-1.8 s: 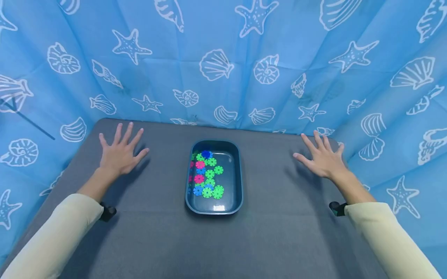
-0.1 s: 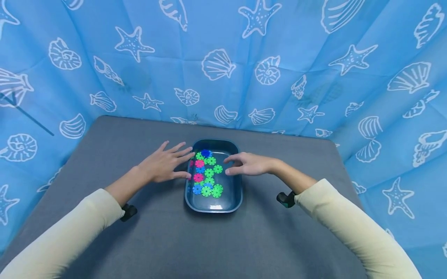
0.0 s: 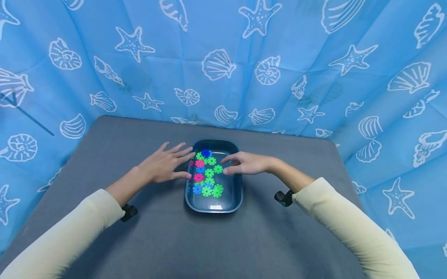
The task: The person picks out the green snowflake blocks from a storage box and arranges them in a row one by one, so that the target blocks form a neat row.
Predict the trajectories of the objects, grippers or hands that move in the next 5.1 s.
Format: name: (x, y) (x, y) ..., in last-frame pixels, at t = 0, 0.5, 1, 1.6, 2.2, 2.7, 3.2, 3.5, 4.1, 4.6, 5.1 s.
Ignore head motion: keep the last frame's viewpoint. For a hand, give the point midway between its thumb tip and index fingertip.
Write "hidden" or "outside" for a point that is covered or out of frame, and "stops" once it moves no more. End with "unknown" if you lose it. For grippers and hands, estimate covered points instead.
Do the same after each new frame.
green snowflake block: (219, 188) (219, 188) (216, 192) (209, 204) (205, 204) (201, 202) (201, 199) (202, 199) (227, 192) (240, 165) (254, 161)
right hand: (226, 167) (221, 177) (218, 185) (212, 193) (208, 202) (204, 204) (203, 204) (204, 204) (229, 185) (248, 161) (261, 158)

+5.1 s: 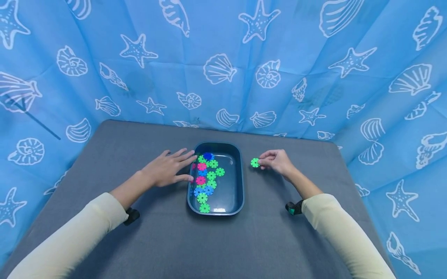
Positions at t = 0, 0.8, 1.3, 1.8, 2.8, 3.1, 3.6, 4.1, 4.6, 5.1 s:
right hand: (263, 160) (260, 170) (260, 165) (243, 155) (214, 197) (209, 200) (203, 203) (202, 205) (201, 203) (208, 199)

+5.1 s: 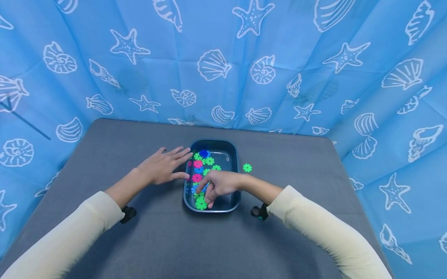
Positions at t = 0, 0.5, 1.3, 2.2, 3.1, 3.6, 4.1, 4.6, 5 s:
green snowflake block: (201, 204) (223, 182) (257, 169) stops
green snowflake block: (198, 196) (198, 196) (198, 196) (198, 196) (198, 196) (198, 196) (198, 196) (195, 205) (196, 207)
right hand: (204, 197) (230, 179) (265, 166) (265, 167) (221, 165) (207, 187) (204, 189) (198, 197) (199, 204)

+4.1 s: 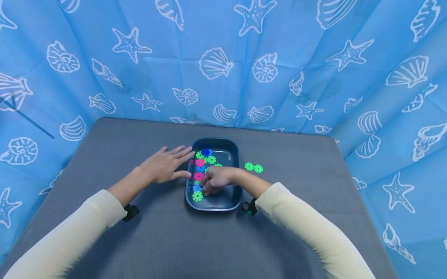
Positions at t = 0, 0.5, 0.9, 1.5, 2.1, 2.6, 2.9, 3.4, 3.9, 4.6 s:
green snowflake block: (198, 196) (197, 204) (198, 206) (200, 204) (212, 203) (244, 186) (262, 172) (269, 169) stops
right hand: (206, 188) (200, 196) (201, 203) (201, 200) (215, 196) (247, 179) (268, 166) (277, 167) (276, 168) (268, 154)

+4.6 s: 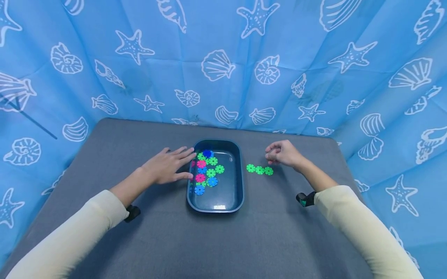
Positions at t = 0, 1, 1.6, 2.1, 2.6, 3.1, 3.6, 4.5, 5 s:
green snowflake block: (203, 184) (203, 184) (203, 184) (200, 188) (196, 190) (193, 191) (192, 191) (196, 189) (207, 188)
right hand: (270, 156) (219, 173) (216, 178) (208, 182) (203, 188) (199, 190) (196, 194) (203, 189) (214, 185)

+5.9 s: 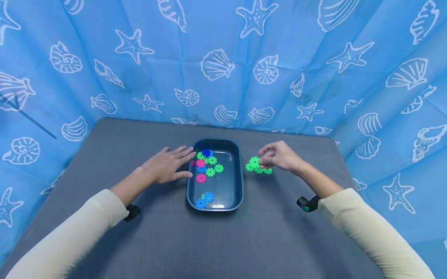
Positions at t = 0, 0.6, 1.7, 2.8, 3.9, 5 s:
green snowflake block: (255, 162) (276, 167) (277, 171) hidden (277, 171) (277, 171)
right hand: (264, 159) (285, 166) (287, 168) (218, 169) (208, 192) (205, 202)

